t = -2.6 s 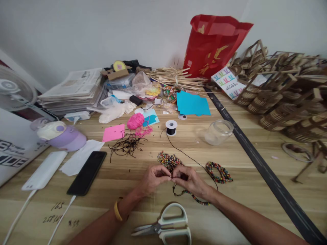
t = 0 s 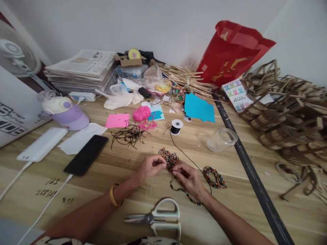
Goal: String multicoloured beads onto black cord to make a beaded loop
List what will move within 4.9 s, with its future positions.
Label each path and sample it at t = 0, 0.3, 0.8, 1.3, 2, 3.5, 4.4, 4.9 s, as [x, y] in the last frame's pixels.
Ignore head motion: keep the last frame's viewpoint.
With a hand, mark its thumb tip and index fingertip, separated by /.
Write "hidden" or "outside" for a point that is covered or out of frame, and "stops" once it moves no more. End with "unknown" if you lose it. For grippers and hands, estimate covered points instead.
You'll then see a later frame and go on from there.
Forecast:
left hand: [166, 165]/[166, 166] [165, 167]/[167, 169] [170, 175]/[171, 177] [169, 171]/[170, 174] [169, 172]/[170, 171] [170, 174]/[170, 173] stops

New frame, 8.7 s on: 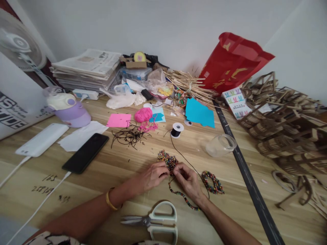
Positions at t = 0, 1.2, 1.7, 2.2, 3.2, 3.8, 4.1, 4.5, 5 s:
left hand: [168, 176]/[169, 178] [167, 171]/[169, 170] [169, 173]/[169, 172] [169, 174]/[169, 173] [169, 175]/[168, 173] [169, 175]/[168, 173] [169, 175]/[168, 173] stops
right hand: [175, 171]/[174, 175] [173, 173]/[174, 177] [173, 174]/[174, 179] [172, 174]/[173, 178] [172, 175]/[173, 179] stops

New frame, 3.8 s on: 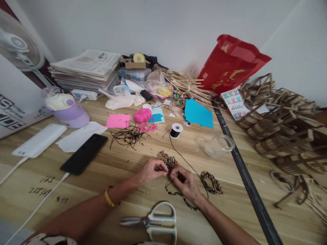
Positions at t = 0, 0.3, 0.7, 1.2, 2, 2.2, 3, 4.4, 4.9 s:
black cord strung with multicoloured beads: [181, 195] [181, 195] [181, 195] [181, 195] [181, 195] [181, 195] [181, 195] [190, 207] [190, 209]
left hand: [168, 175]/[167, 173] [168, 176]/[167, 173] [168, 176]/[168, 174] [167, 177]/[168, 176] [170, 177]/[167, 177] [170, 177]/[167, 178] [168, 173]/[166, 173] [170, 178]/[167, 177] [166, 199]/[163, 197]
right hand: [171, 176]/[172, 179] [171, 175]/[172, 179] [171, 176]/[172, 180] [169, 177]/[170, 179] [169, 179]/[169, 180] [169, 179]/[169, 180] [171, 177]/[173, 180] [168, 184]/[167, 183] [168, 194]/[167, 192]

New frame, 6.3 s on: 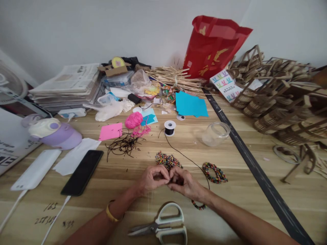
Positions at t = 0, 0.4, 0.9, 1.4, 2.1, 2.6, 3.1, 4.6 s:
left hand: [170, 182]/[169, 182] [170, 182]/[169, 179] [170, 180]/[167, 177] [162, 165]/[161, 164] [158, 169]/[161, 170] [160, 170]/[162, 171] [166, 175]/[165, 174] [170, 181]/[167, 178]
right hand: [167, 186]/[171, 181] [169, 183]/[170, 180] [170, 180]/[170, 182] [172, 175]/[174, 180] [171, 176]/[173, 180] [171, 175]/[173, 180] [171, 176]/[173, 179] [171, 179]/[172, 183]

